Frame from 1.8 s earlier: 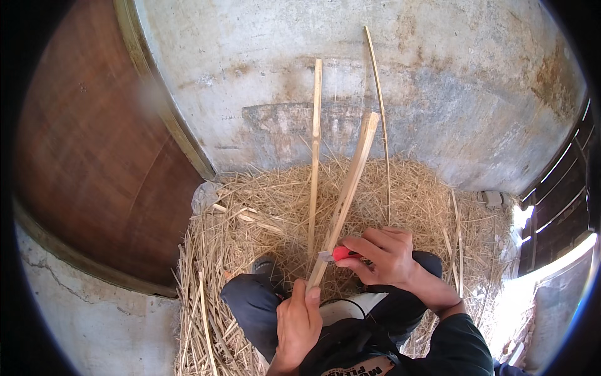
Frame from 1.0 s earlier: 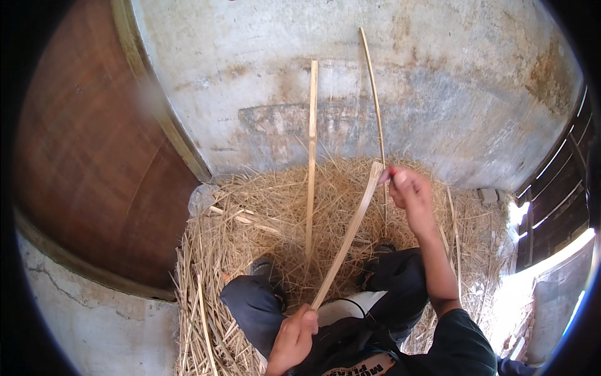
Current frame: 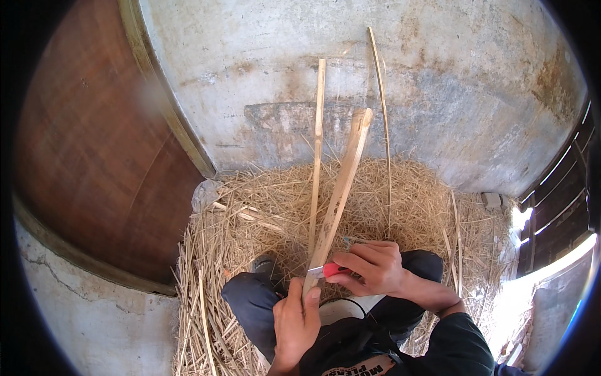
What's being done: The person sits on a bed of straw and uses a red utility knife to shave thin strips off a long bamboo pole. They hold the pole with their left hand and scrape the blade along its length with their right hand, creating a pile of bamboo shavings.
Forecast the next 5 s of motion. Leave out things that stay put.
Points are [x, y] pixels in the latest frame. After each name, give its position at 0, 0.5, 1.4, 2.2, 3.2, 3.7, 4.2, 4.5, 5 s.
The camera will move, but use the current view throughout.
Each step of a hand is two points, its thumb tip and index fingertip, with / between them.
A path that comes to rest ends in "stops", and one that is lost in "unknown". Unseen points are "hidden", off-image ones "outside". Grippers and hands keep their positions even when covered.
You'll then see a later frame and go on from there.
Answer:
wide split bamboo pole: [334, 214] [334, 215] [337, 238] [327, 227] [333, 221] [324, 235] [331, 216] [337, 230] [322, 266]
red utility knife: [335, 270] [336, 269] [373, 212] [341, 259] [339, 256] [347, 244] [335, 259] [354, 232] [431, 153]
left hand: [316, 288]/[310, 289] [320, 287]/[311, 288] [318, 302]/[311, 306] [302, 292]/[310, 307] [311, 292]/[311, 300] [303, 297]/[307, 308] [311, 286]/[309, 292] [315, 296]/[312, 301] [301, 321]/[303, 329]
right hand: [328, 279]/[335, 257] [331, 279]/[337, 259] [356, 232]/[365, 217] [335, 265]/[342, 247] [339, 252]/[348, 238] [342, 248]/[347, 232] [329, 267]/[335, 250] [346, 237]/[353, 226] [430, 150]/[420, 156]

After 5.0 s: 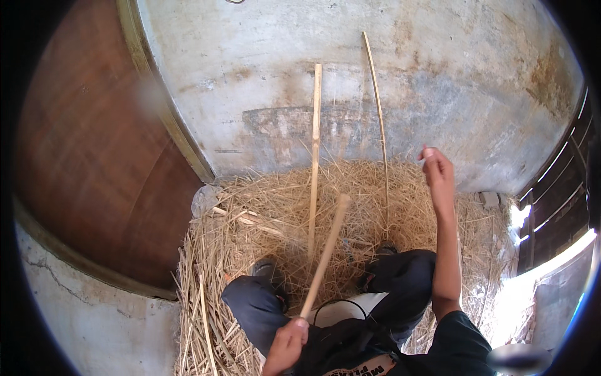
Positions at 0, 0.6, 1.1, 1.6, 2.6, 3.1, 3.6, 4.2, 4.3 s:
wide split bamboo pole: [322, 266] [321, 220] [328, 216] [335, 237] [313, 244] [324, 253] [331, 252] [337, 252] [339, 252]
red utility knife: [426, 153] [333, 258] [334, 260] [365, 209] [382, 212] [375, 195] [380, 195] [403, 185] [408, 183]
left hand: [302, 321]/[305, 329] [306, 287]/[305, 294] [314, 284]/[308, 289] [317, 301]/[310, 305] [303, 294]/[294, 302] [312, 300]/[301, 304] [319, 302]/[308, 307] [312, 305]/[308, 316] [310, 304]/[308, 315]
right hand: [425, 151]/[415, 157] [328, 268]/[334, 249] [329, 268]/[336, 251] [354, 215]/[360, 206] [370, 210]/[370, 185] [370, 200]/[370, 173] [377, 196]/[377, 183] [386, 183]/[380, 182] [393, 180]/[386, 179]

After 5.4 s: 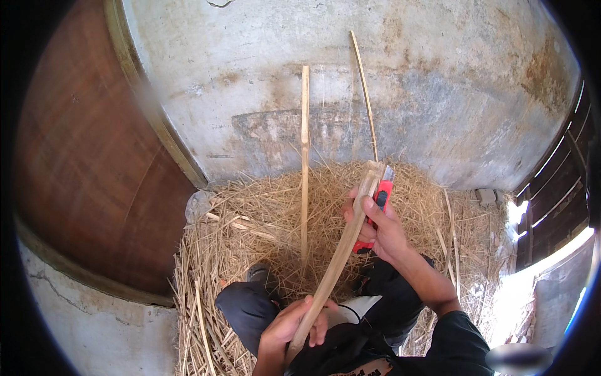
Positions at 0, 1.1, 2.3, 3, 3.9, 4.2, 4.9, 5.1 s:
wide split bamboo pole: [340, 256] [344, 221] [355, 233] [348, 230] [329, 173] [344, 170] [352, 191] [350, 200]
red utility knife: [378, 206] [404, 179] [411, 175] [416, 162] [329, 261] [331, 267] [364, 221] [375, 223]
left hand: [304, 293]/[333, 309] [304, 306]/[306, 310] [300, 312]/[302, 324] [302, 309]/[298, 322] [294, 284]/[302, 288] [303, 286]/[307, 282] [312, 297]/[311, 284] [311, 300]/[306, 289]
right hand: [367, 196]/[348, 192] [394, 168]/[395, 148] [413, 152]/[398, 145] [399, 160]/[404, 136] [325, 273]/[324, 251] [326, 277]/[326, 255] [352, 228]/[358, 214] [354, 232]/[360, 216]

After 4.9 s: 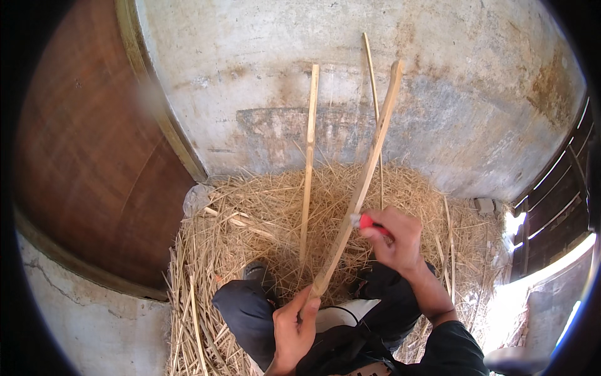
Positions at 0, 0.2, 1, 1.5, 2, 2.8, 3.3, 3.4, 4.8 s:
wide split bamboo pole: [360, 194] [357, 202] [345, 180] [343, 186] [366, 238] [339, 181] [357, 223] [362, 232] [351, 185]
red utility knife: [371, 224] [382, 226] [335, 270] [336, 264] [428, 160] [327, 274] [395, 181] [412, 173] [354, 234]
left hand: [314, 298]/[312, 286] [312, 302]/[307, 290] [309, 296]/[299, 280] [307, 302]/[298, 287] [313, 331]/[312, 323] [304, 295]/[312, 291] [312, 318]/[316, 315] [309, 323]/[319, 323] [306, 290]/[323, 288]
right hand: [358, 231]/[365, 216] [361, 235]/[367, 219] [327, 279]/[332, 260] [330, 272]/[335, 253] [419, 165]/[415, 161] [321, 282]/[327, 263] [385, 184]/[385, 177] [400, 178]/[395, 174] [330, 253]/[316, 239]

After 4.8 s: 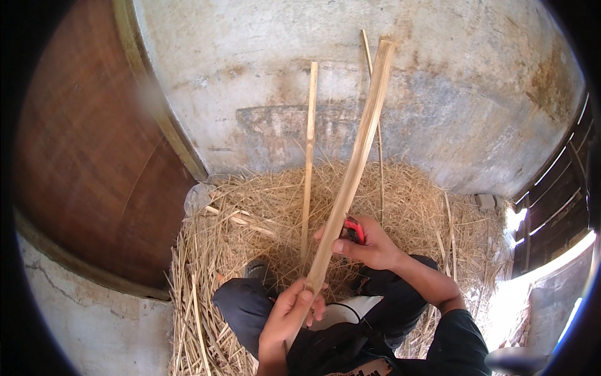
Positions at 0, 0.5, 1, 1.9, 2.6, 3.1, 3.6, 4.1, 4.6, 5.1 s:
wide split bamboo pole: [351, 181] [337, 164] [327, 164] [328, 176] [332, 207] [334, 176] [335, 184] [332, 208] [352, 241] [327, 202]
red utility knife: [354, 229] [330, 260] [323, 270] [323, 266] [370, 205] [321, 276] [328, 257] [350, 213] [404, 145] [358, 215]
left hand: [307, 287]/[324, 285] [305, 288]/[307, 290] [304, 286]/[301, 284] [304, 294]/[300, 295] [300, 305]/[297, 308] [306, 291]/[301, 295] [305, 297]/[300, 300] [301, 310]/[297, 313] [307, 333]/[309, 325] [298, 301]/[295, 308]
right hand: [330, 249]/[317, 235] [326, 271]/[325, 249] [319, 279]/[323, 258] [321, 268]/[326, 250] [358, 209]/[358, 198] [318, 284]/[320, 263] [325, 263]/[329, 246] [346, 214]/[350, 201] [402, 144]/[397, 147] [353, 219]/[349, 214]

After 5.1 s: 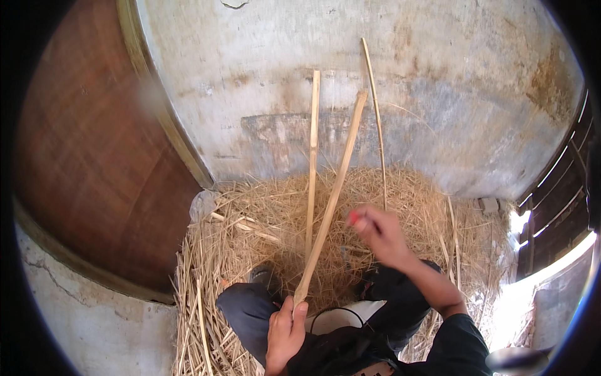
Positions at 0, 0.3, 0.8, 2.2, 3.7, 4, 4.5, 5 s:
wide split bamboo pole: [331, 207] [335, 186] [337, 185] [337, 180] [316, 203] [338, 195] [358, 201] [343, 188]
red utility knife: [360, 219] [329, 262] [327, 269] [326, 275] [366, 223] [354, 256] [363, 240] [341, 270]
left hand: [302, 303]/[299, 310] [310, 292]/[302, 297] [315, 293]/[303, 296] [308, 292]/[308, 298] [303, 305]/[295, 309] [317, 299]/[305, 301] [332, 288]/[316, 278] [332, 286]/[315, 270]
right hand: [355, 222]/[351, 218] [325, 271]/[329, 252] [324, 277]/[326, 259] [322, 283]/[326, 263] [357, 229]/[356, 221] [335, 270]/[330, 253] [337, 253]/[334, 247] [336, 281]/[340, 259]

